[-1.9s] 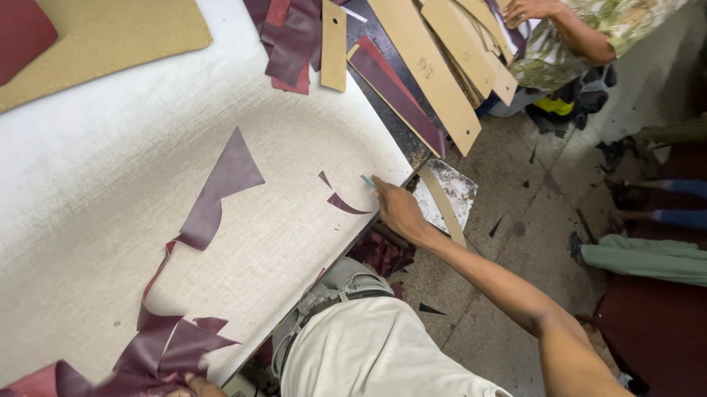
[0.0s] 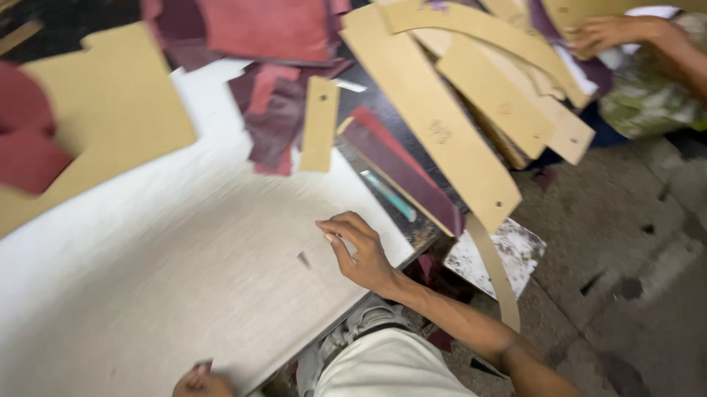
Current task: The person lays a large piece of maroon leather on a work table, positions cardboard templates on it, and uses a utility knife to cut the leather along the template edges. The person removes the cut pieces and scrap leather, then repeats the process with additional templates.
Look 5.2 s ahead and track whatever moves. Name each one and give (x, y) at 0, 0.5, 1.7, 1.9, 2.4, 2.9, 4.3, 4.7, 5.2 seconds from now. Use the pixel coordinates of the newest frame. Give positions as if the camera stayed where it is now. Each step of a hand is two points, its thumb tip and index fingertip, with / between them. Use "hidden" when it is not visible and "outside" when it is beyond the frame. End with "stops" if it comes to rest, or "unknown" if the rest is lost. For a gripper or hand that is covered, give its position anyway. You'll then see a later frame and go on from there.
large maroon leather hide: hidden outside hidden outside (275, 309) (230, 336) outside outside outside
right hand: (328, 240)/(318, 226) outside outside outside/(151, 382) (410, 269)/(425, 273) (270, 242)/(273, 206) outside outside (347, 363)/(351, 360)

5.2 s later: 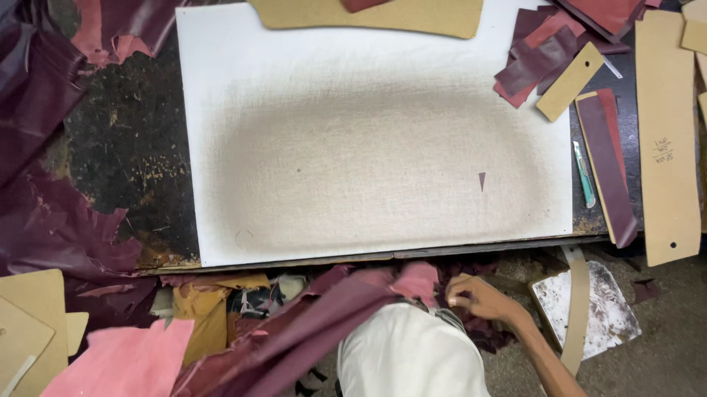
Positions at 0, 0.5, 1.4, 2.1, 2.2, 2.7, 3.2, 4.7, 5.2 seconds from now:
large maroon leather hide: (293, 336) (263, 325) (325, 234) (356, 164) (353, 164) (356, 166) (357, 169) (363, 183) (372, 179)
left hand: (238, 389)/(243, 365) (184, 360)/(192, 338) (100, 149)/(123, 142) (221, 207)/(204, 198) (220, 205)/(205, 200) (225, 181)/(207, 169) (208, 159)/(206, 160) (242, 242)/(216, 230) (219, 257)/(211, 258)
right hand: (443, 299)/(445, 301) (338, 281)/(325, 276) (548, 207)/(555, 211) (535, 200)/(562, 192) (527, 191)/(555, 189) (506, 199)/(548, 192) (526, 179)/(539, 178) (468, 217)/(493, 201) (520, 216)/(540, 212)

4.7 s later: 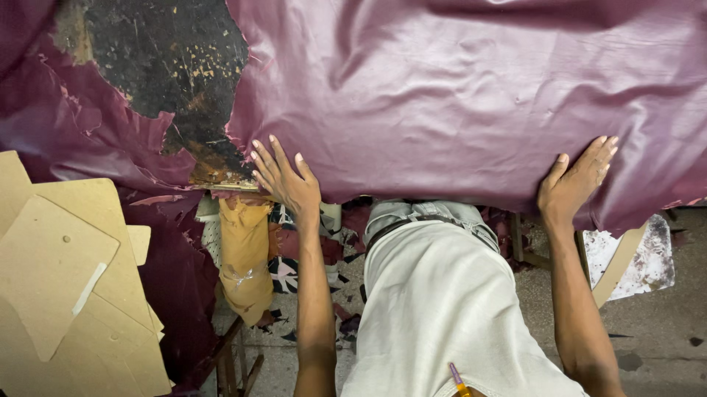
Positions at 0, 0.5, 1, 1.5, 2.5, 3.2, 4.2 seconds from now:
large maroon leather hide: (453, 99) (464, 95) (461, 86) (428, 110) (438, 96) (475, 113) (475, 98)
left hand: (298, 156)/(269, 139) (269, 169)/(261, 170) (246, 179)/(233, 178) (232, 265)/(225, 259) (269, 37)/(242, 34) (285, 122)/(272, 117) (596, 130)/(604, 86)
right hand: (568, 155)/(607, 139) (631, 161)/(661, 160) (689, 105)/outside (618, 203)/(624, 208) (641, 100)/outside outside (699, 159)/(696, 159)

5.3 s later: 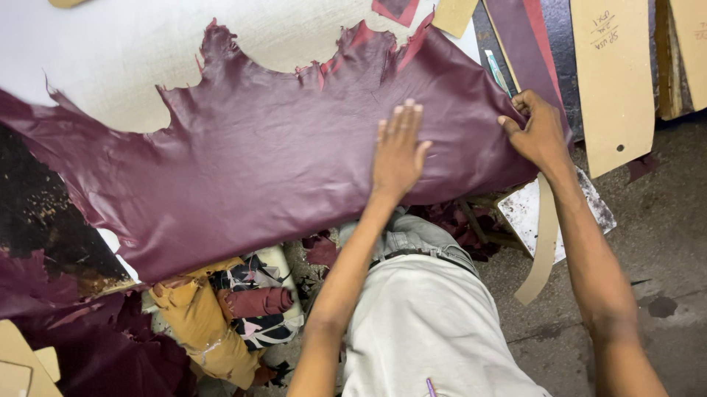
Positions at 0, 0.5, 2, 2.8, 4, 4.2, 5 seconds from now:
large maroon leather hide: (298, 160) (299, 151) (225, 180) (254, 166) (283, 151) (273, 158) (294, 156)
left hand: (427, 143)/(414, 107) (344, 171)/(319, 148) (186, 226)/(162, 222) (186, 241)/(178, 251) (188, 197)/(160, 182) (148, 169)/(110, 159) (96, 138)/(41, 137)
right hand: (502, 119)/(515, 108) (367, 166)/(365, 134) (152, 153)/(149, 134) (189, 203)/(176, 171) (224, 219)/(210, 189) (333, 151)/(336, 119) (433, 69)/(455, 60)

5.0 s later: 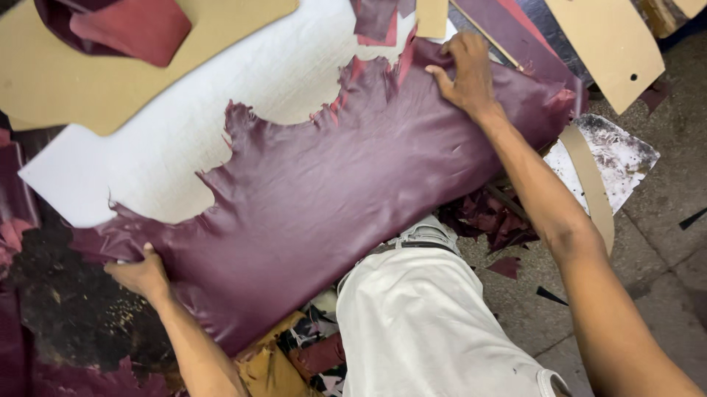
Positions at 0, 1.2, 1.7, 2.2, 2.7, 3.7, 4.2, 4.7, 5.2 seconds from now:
large maroon leather hide: (326, 193) (339, 213) (353, 208) (332, 200) (348, 179) (349, 188) (330, 182) (331, 185) (335, 189)
left hand: (149, 239)/(105, 253) (87, 332)/(88, 320) (108, 263)/(119, 269) (103, 253)/(113, 259) (86, 267)/(69, 268) (271, 221)/(252, 203) (261, 226)/(245, 209) (330, 216)/(297, 202) (359, 224)/(338, 202)
right hand: (426, 72)/(443, 56) (459, 22)/(480, 30) (426, 4)/(439, 9) (367, 104)/(387, 65) (251, 302)/(231, 278) (233, 144)/(237, 131) (288, 210)/(271, 182) (370, 126)/(382, 90) (459, 147)/(474, 116)

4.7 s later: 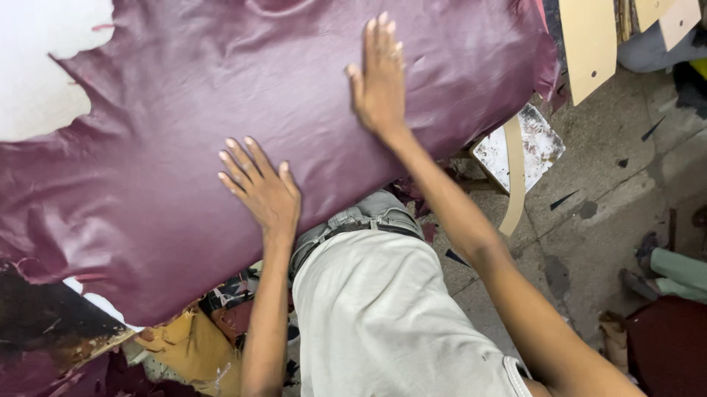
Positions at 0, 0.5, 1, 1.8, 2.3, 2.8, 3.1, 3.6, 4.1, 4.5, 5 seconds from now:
large maroon leather hide: (276, 127) (282, 132) (228, 39) stops
large curved cardboard template: outside outside outside outside (17, 85) (287, 140) (286, 139) (266, 141) (256, 133) (269, 118) (308, 93)
left hand: (285, 162)/(246, 140) (317, 175)/(296, 146) (248, 66)/(230, 39) outside outside (190, 112)/(187, 93) (174, 254)/(157, 243) (208, 274)/(180, 270) (194, 265)/(173, 260) (248, 272)/(234, 277) (135, 273)/(117, 289)
right hand: (348, 62)/(370, 20) (432, 107)/(452, 77) (377, 141)/(379, 104) (383, 127)/(379, 109) (413, 117)/(409, 91) (405, 120)/(406, 119) (412, 111)/(416, 113) (423, 87)/(440, 43) (418, 90)/(443, 34) (431, 89)/(458, 26) (433, 86)/(457, 46)

